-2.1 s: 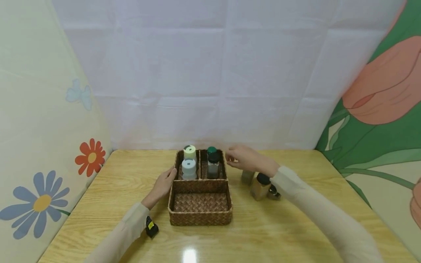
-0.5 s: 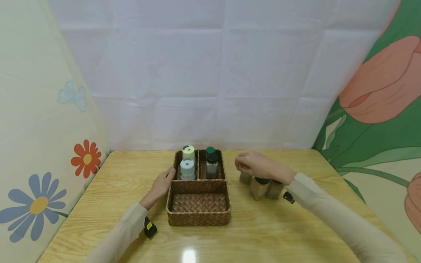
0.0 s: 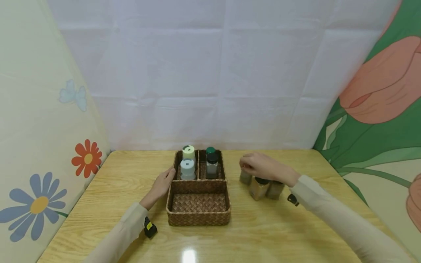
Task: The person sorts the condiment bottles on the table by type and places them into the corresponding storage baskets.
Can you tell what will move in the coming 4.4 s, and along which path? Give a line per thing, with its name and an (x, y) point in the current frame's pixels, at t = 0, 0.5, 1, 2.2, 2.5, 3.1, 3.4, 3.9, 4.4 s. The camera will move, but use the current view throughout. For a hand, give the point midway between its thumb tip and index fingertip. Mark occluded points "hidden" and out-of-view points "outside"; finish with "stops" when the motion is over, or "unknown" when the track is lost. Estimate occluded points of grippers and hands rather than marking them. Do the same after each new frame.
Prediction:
black-lidded glass jar of greenish-gray spice: (246, 175) (246, 175) (248, 171) (247, 171) (247, 170) (244, 165) (242, 163) (235, 161) (227, 162)
right hand: (250, 170) (253, 166) (254, 164) (252, 167) (253, 165) (249, 157) (250, 154) (242, 151) (233, 152)

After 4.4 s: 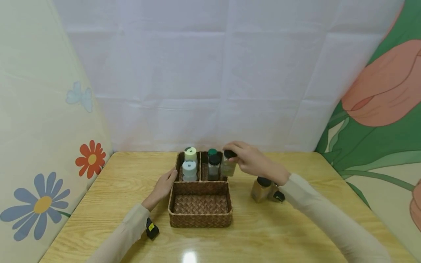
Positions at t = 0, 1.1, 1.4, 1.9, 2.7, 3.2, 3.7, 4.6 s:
black-lidded glass jar of greenish-gray spice: (228, 164) (215, 169) (215, 170) (215, 172) stops
right hand: (234, 154) (220, 162) (220, 163) (218, 166) (218, 167) (217, 171) stops

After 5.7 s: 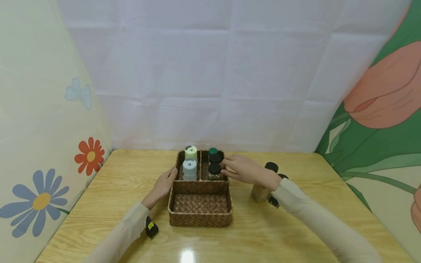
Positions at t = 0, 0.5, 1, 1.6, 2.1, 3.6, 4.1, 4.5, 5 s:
black-lidded glass jar of tan powder: (259, 192) (259, 192) (259, 192) (259, 192) (259, 190) (258, 188) (257, 188) (255, 185) (253, 183)
right hand: (230, 173) (239, 179) (249, 183) (259, 189) (266, 189) (265, 189) (264, 187) (262, 182) (258, 179)

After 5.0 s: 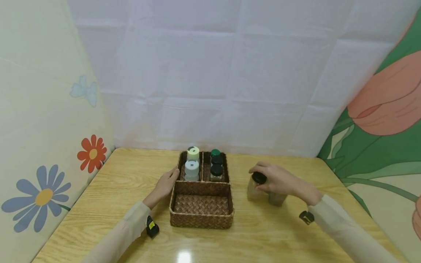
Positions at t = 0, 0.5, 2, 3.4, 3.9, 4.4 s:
black-lidded glass jar of tan powder: (256, 186) (254, 182) (232, 176) (204, 191) (196, 196) (189, 199)
right hand: (260, 182) (258, 178) (236, 170) (205, 188) (198, 194) (192, 196)

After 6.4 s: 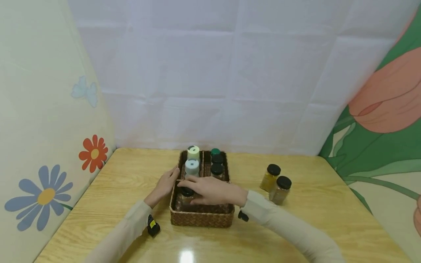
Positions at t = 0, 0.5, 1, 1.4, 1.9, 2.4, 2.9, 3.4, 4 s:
right hand: (191, 196) (198, 191) (206, 186) (212, 189) (226, 196) (238, 194) (253, 191) (266, 180) (284, 176)

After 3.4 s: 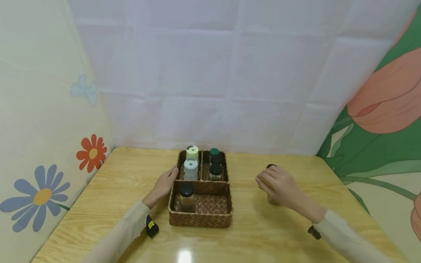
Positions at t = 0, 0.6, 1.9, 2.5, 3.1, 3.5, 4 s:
black-lidded glass jar of brown spice: (275, 198) (275, 198) (279, 190) (279, 190) (280, 189) (280, 192) (278, 193)
right hand: (265, 180) (283, 176) (284, 187) (286, 190) (287, 192) stops

